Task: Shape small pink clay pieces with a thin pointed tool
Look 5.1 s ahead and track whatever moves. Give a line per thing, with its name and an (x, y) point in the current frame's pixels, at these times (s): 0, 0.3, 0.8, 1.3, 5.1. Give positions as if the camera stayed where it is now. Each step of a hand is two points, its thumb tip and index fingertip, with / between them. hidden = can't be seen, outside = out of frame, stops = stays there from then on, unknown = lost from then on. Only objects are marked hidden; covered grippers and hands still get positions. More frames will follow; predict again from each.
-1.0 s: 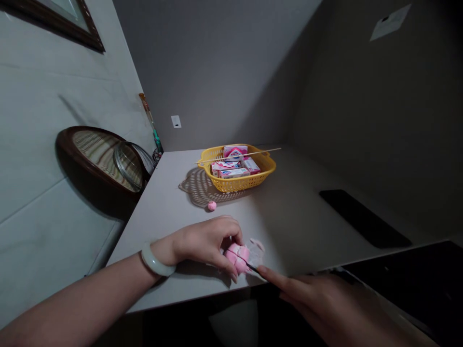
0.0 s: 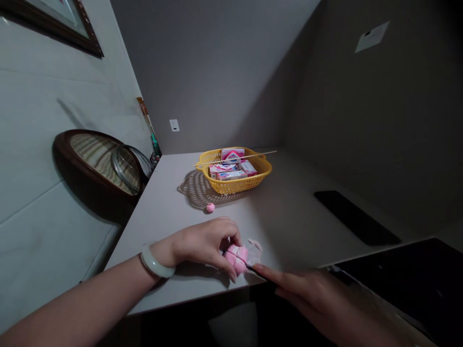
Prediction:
orange craft knife: (252, 269) (243, 262) (248, 266) (258, 271) (271, 276)
left hand: (239, 288)/(237, 251) (240, 286)/(236, 250) (239, 284)/(235, 249) (239, 285)/(235, 250) (237, 274)/(235, 246)
right hand: (279, 292)/(252, 267) (282, 291)/(248, 263) (280, 290)/(251, 264) (280, 291)/(251, 268) (295, 297)/(288, 273)

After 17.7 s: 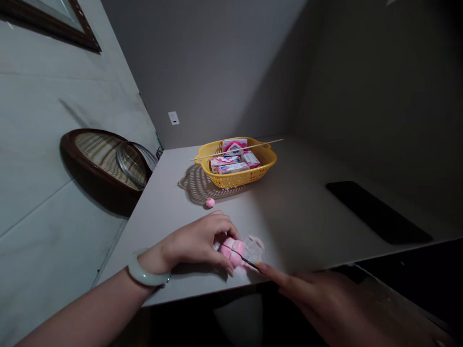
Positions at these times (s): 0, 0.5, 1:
orange craft knife: (255, 265) (249, 263) (244, 260)

